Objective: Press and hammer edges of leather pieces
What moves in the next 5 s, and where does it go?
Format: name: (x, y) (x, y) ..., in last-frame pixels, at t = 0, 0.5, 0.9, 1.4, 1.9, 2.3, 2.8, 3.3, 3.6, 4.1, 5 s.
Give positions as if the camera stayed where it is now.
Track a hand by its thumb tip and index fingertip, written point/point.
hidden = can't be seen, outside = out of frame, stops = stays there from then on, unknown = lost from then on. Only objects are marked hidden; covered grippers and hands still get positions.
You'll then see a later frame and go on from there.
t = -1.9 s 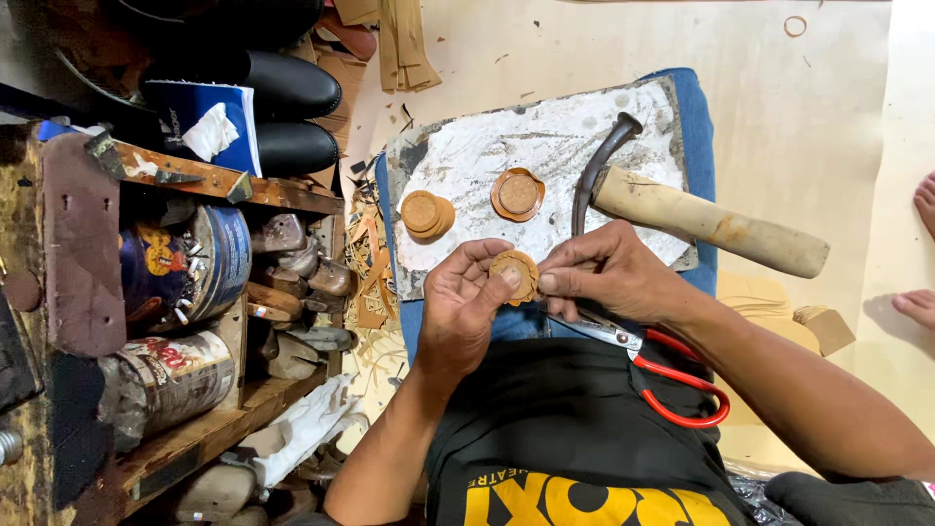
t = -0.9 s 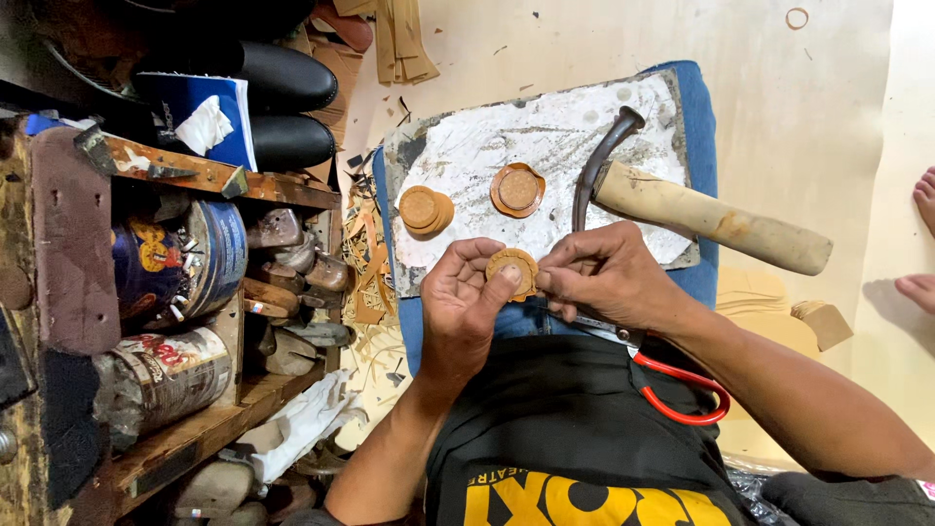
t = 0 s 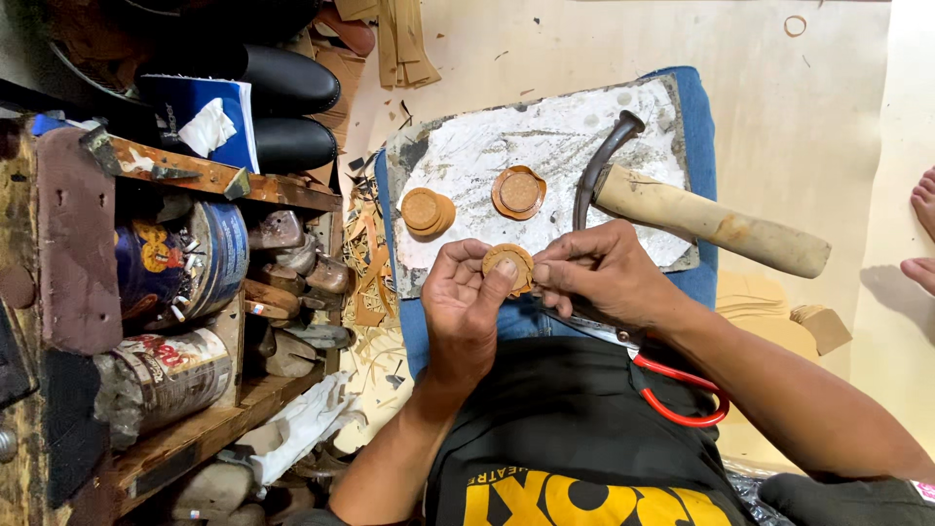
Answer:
left hand: (507, 262)/(488, 252) (512, 262)/(506, 239) (502, 256)/(495, 239) (507, 262)/(497, 246) (523, 268)/(515, 251) (510, 261)/(506, 241) (513, 262)/(506, 244) (528, 267)/(520, 248) (508, 256)/(499, 241) (508, 255)/(496, 245) (520, 269)/(512, 244)
right hand: (535, 276)/(530, 276) (532, 279)/(530, 282) (530, 276)/(524, 270) (532, 279)/(526, 276) (545, 279)/(544, 281) (534, 276)/(529, 279) (537, 284)/(529, 279) (547, 281)/(548, 284) (535, 278)/(527, 278) stops

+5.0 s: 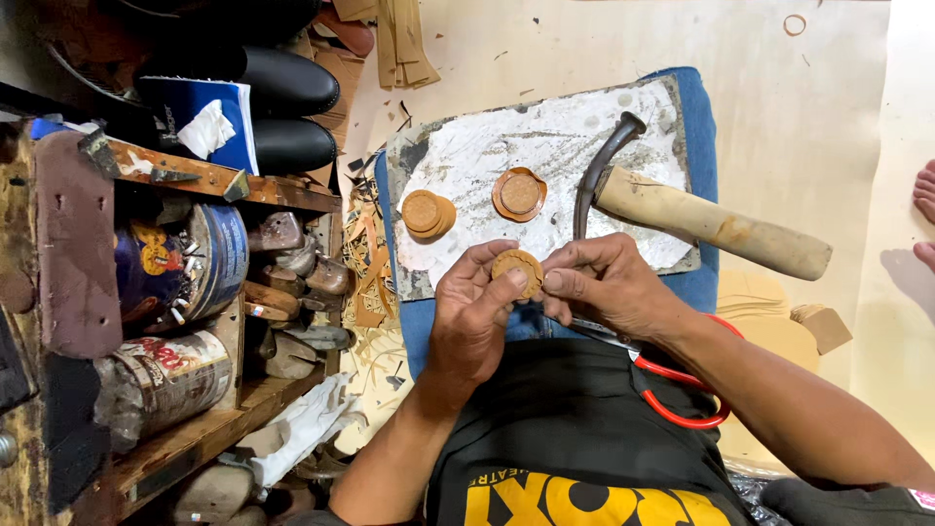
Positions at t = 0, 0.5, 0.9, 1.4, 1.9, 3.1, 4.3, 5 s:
round tan leather piece with folded edge: (517, 275) (521, 277) (516, 275) (523, 275) (527, 296) (529, 266) (531, 277) (535, 286)
left hand: (521, 272)/(513, 246) (529, 275)/(518, 245) (521, 271)/(510, 245) (533, 284)/(504, 240) (511, 273)/(521, 283) (509, 263)/(519, 277) (511, 260)/(520, 271) (520, 266)/(528, 274)
right hand: (542, 281)/(532, 279) (546, 286)/(542, 288) (540, 283)/(537, 283) (544, 268)/(539, 274) (534, 284)/(535, 299) (551, 253)/(547, 278) (545, 263)/(548, 286) (545, 274)/(547, 281)

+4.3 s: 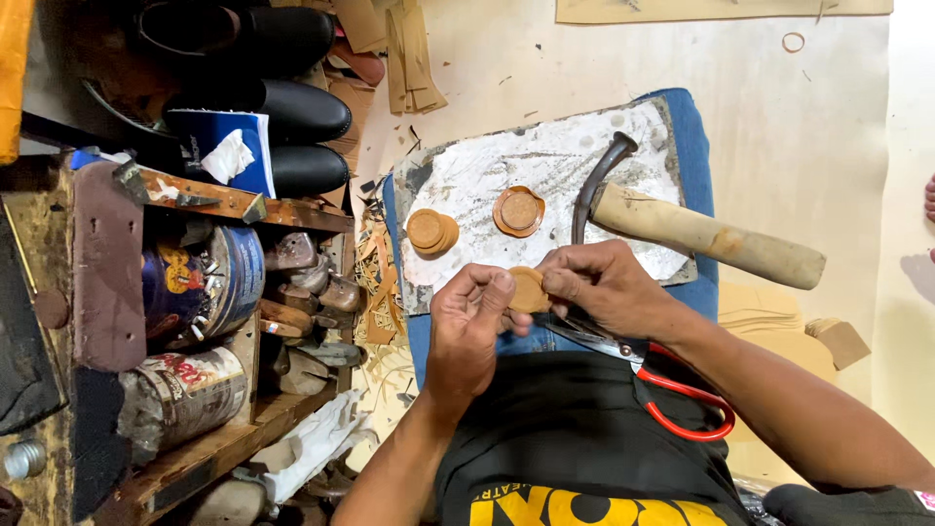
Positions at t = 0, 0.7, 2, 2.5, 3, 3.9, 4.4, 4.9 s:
round tan leather piece with folded edge: (526, 289) (530, 298) (527, 270) (621, 217) (625, 204) (630, 201) (631, 205) (633, 208)
cobbler's hammer with wooden handle: (676, 226) (676, 226) (676, 226) (775, 196) (761, 231) (729, 246) (744, 236) (759, 248)
left hand: (506, 273)/(516, 284) (515, 279)/(524, 287) (517, 261)/(515, 253) (617, 209)/(611, 200) (631, 220)/(619, 176) (670, 233)/(625, 162) (650, 228)/(631, 178) (640, 225)/(637, 177)
right hand: (539, 276)/(542, 297) (540, 286)/(542, 293) (593, 268)/(584, 225) (769, 232)/(781, 179) (749, 263)/(769, 217) (712, 261)/(721, 250) (735, 269)/(741, 241) (749, 283)/(764, 260)

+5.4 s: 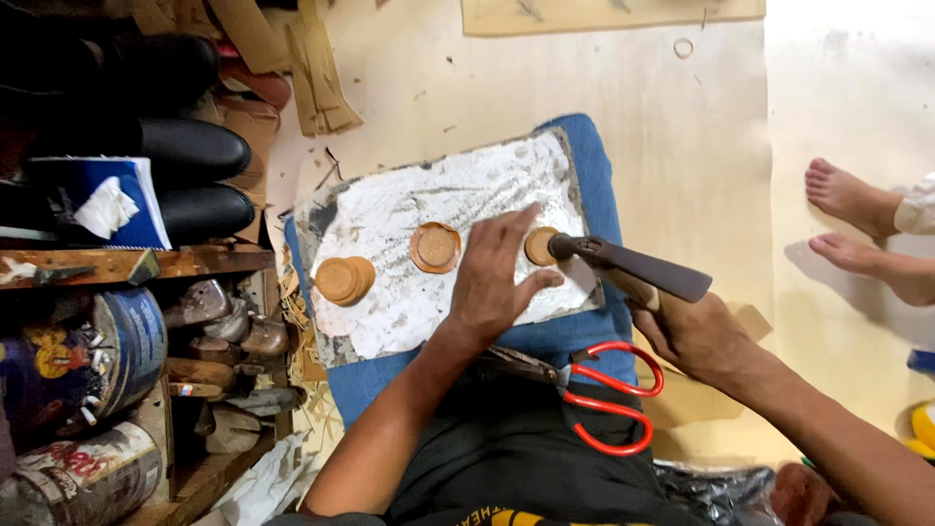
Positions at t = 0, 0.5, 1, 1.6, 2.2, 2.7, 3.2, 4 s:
round tan leather piece with folded edge: (542, 245) (539, 242) (543, 246) (508, 265) (381, 314) (344, 316) (340, 321) (366, 359)
cobbler's hammer with wooden handle: (640, 292) (645, 268) (656, 281) (654, 261) (559, 269) (558, 298) (545, 228) (503, 228)
left hand: (566, 279)/(535, 202) (552, 260)/(537, 214) (556, 267)/(543, 210) (523, 279)/(504, 231) (383, 326)/(377, 299) (349, 326)/(343, 299) (337, 330)/(341, 310) (371, 361)/(379, 357)
right hand: (622, 285)/(607, 271) (646, 300)/(667, 294) (641, 311)/(649, 297) (647, 288)/(648, 246) (578, 299)/(559, 241) (637, 338)/(555, 288) (513, 265)/(494, 240) (494, 337)/(477, 303)

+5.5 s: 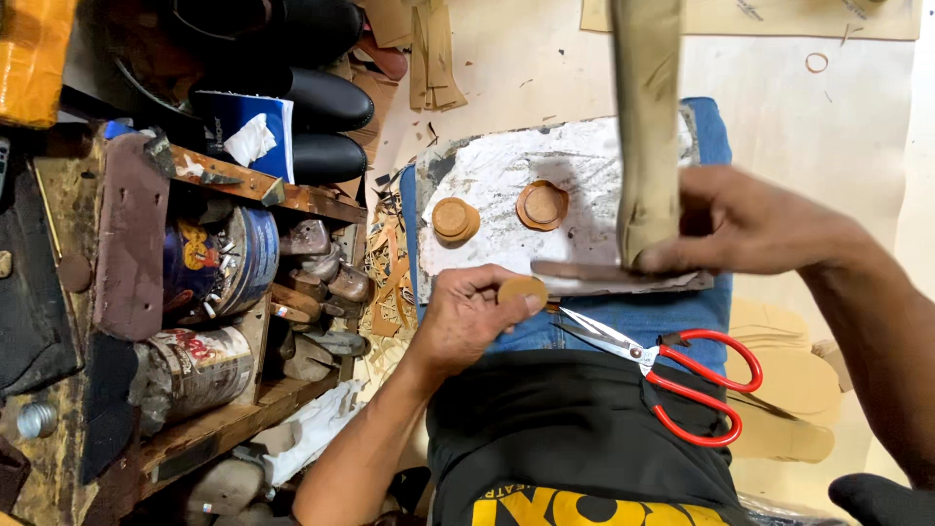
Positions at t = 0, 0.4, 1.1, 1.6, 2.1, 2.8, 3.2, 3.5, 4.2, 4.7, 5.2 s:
round tan leather piece with folded edge: (522, 295) (505, 272) (530, 285) (524, 285) (526, 277) (540, 308) (519, 270) (525, 282) (439, 222) (453, 219) (453, 219)
cobbler's hammer with wooden handle: (649, 161) (696, 152) (681, 160) (668, 162) (687, 164) (632, 192) (690, 162) (664, 169) (698, 270) (673, 285) (681, 288)
left hand: (539, 301)/(537, 299) (515, 276)/(496, 256) (544, 292)/(542, 293) (542, 300)/(534, 286) (535, 282)/(533, 285) (553, 320)/(538, 317) (530, 280)/(526, 272) (535, 289)/(536, 286) (429, 224)/(427, 187) (448, 241)/(446, 221) (478, 233)/(482, 196)
right hand: (648, 269)/(622, 240) (651, 243)/(649, 220) (658, 256)/(648, 234) (662, 265)/(639, 240) (654, 265)/(639, 235) (643, 290)/(623, 261) (650, 249)/(635, 227) (633, 269)/(627, 261) (675, 244)/(636, 224) (678, 250)/(635, 243) (555, 207)/(558, 175)

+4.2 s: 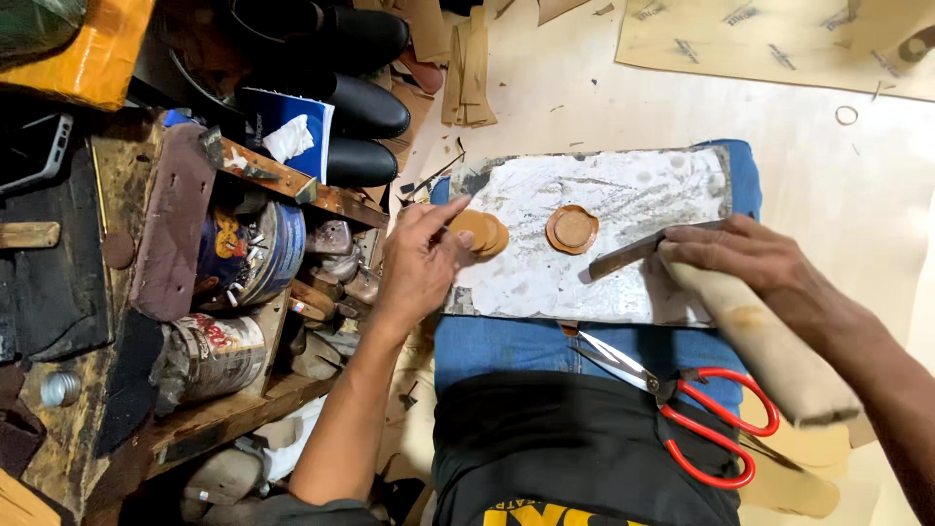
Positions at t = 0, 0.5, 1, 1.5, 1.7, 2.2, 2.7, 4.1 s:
cobbler's hammer with wooden handle: (730, 302) (699, 315) (708, 317) stops
round tan leather piece with flared rim: (573, 228) (573, 228) (573, 228) (575, 237) (562, 252) (534, 293) (534, 280) hidden
left hand: (463, 232)/(464, 196) (480, 250)/(480, 231) (509, 246)/(515, 210) (491, 261)/(480, 230) (544, 294)/(503, 244) (544, 299)/(537, 291) (536, 285)/(527, 280) (596, 318)/(608, 306)
right hand: (707, 274)/(670, 251) (707, 281)/(664, 271) (587, 227)/(590, 197) (591, 219)/(592, 225) (578, 230)/(579, 237) (572, 263)/(547, 271) (552, 314)/(550, 315) (526, 271)/(507, 225)

